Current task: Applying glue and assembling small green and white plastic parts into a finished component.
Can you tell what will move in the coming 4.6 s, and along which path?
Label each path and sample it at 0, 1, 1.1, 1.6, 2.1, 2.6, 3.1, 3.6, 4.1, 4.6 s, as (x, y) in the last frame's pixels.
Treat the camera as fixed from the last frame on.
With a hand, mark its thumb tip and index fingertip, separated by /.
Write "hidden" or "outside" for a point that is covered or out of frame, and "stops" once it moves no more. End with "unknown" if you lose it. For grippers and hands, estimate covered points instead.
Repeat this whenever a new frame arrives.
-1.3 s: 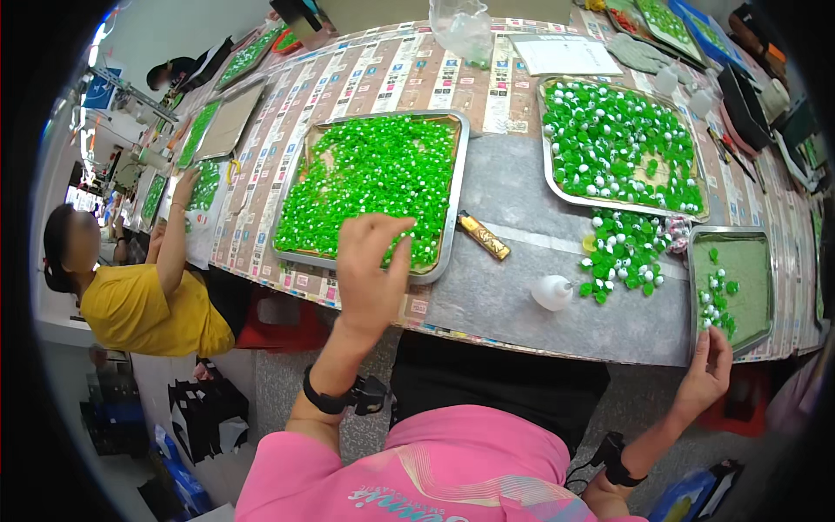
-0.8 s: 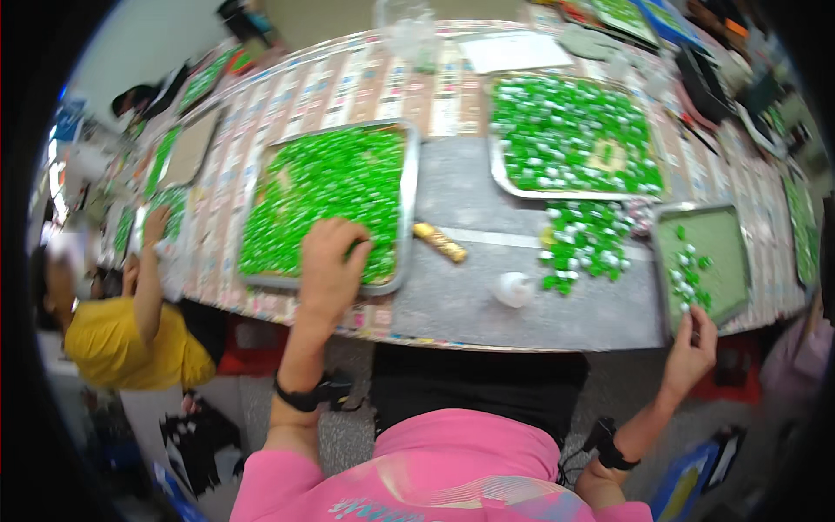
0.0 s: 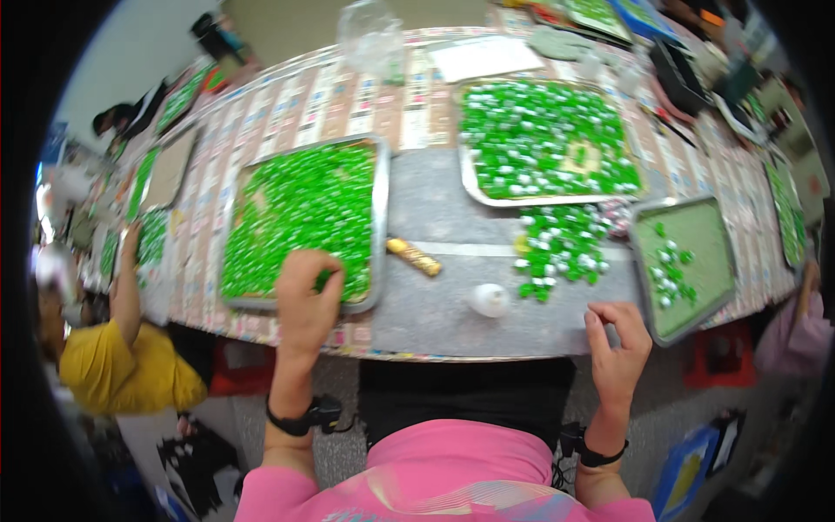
small white glue bottle: (489, 300) (489, 300) (489, 300) (489, 300) (489, 300) (489, 300) (500, 329) (510, 339) (503, 353) (543, 355)
tiny green plastic stem piece: hidden hidden hidden hidden hidden hidden (426, 313) (473, 333) (471, 349) (460, 336)
left hand: (336, 274)/(333, 268) (390, 315)/(393, 307) (418, 335)/(422, 328) (349, 274)/(347, 258) (360, 264)/(355, 258) (349, 270)/(347, 268) (416, 318)/(425, 304) (468, 346)/(475, 326) (466, 352)/(470, 340) (448, 330)/(453, 329)
right hand: (593, 317)/(597, 310) (546, 308)/(554, 292) (544, 317)/(552, 300) (556, 307)/(562, 292) (554, 305)/(558, 288) (490, 322)/(507, 278) (487, 339)/(497, 303) (482, 342)/(497, 319) (478, 359)/(489, 334) (516, 377)/(543, 327)

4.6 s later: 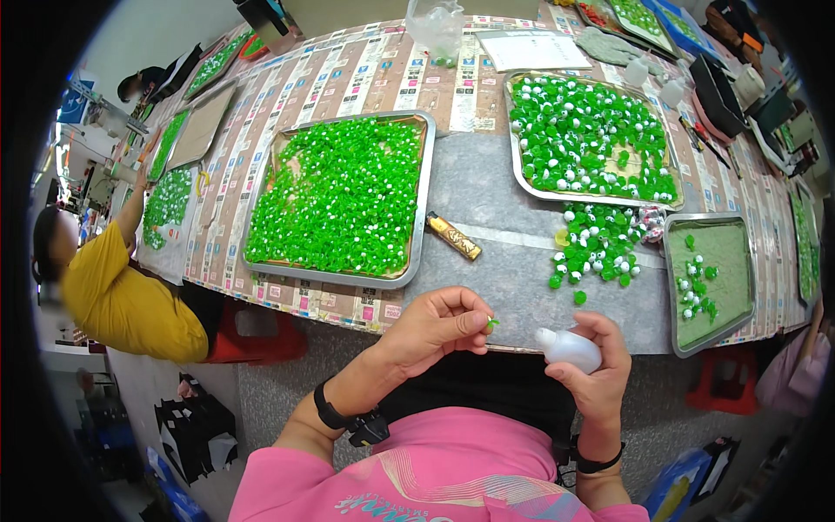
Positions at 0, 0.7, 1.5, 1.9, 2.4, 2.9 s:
right hand: (543, 370)/(574, 322) (550, 365)/(582, 340) (555, 368)/(586, 340) (550, 371)/(582, 344) stops

